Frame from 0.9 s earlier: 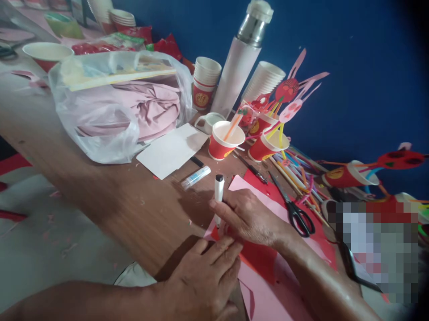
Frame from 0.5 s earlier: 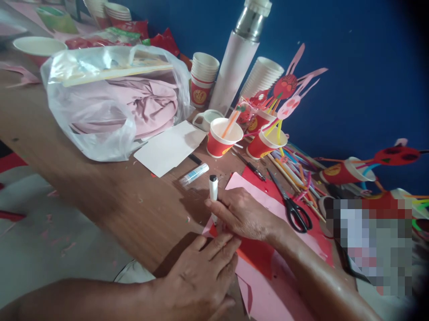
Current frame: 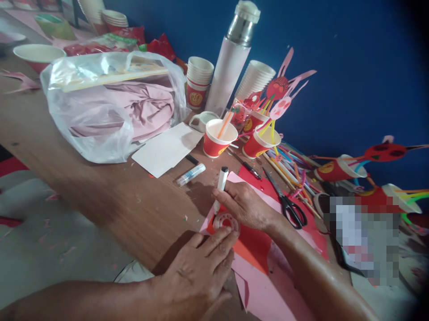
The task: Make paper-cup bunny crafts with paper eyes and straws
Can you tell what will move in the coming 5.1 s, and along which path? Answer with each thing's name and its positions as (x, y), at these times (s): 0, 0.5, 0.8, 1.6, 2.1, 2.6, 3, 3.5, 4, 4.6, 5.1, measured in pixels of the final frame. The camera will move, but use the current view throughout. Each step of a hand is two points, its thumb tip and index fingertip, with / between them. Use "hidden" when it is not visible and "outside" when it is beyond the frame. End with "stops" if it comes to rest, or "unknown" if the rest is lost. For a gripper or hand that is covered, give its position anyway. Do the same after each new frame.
white marker with black end: (221, 187) (237, 188) (251, 194) (275, 228) (274, 254) (274, 262) (325, 256) (271, 253) (266, 253) (263, 252) (247, 319)
left hand: (235, 292)/(236, 249) (233, 291)/(236, 252) (230, 286)/(235, 253) (226, 285)/(237, 252) (228, 289)/(236, 252) (233, 291)/(233, 258) (230, 287)/(235, 259) (229, 286)/(236, 259) (227, 229)/(240, 220) (239, 228)/(237, 225) (233, 223)/(235, 219)
right hand: (214, 191)/(229, 205) (230, 190)/(238, 205) (245, 196)/(240, 205) (267, 229)/(252, 232) (263, 253)/(251, 242) (259, 261)/(249, 252) (294, 245)/(284, 231) (260, 256)/(253, 237) (249, 260)/(249, 234) (258, 256)/(248, 237) (244, 300)/(226, 284)

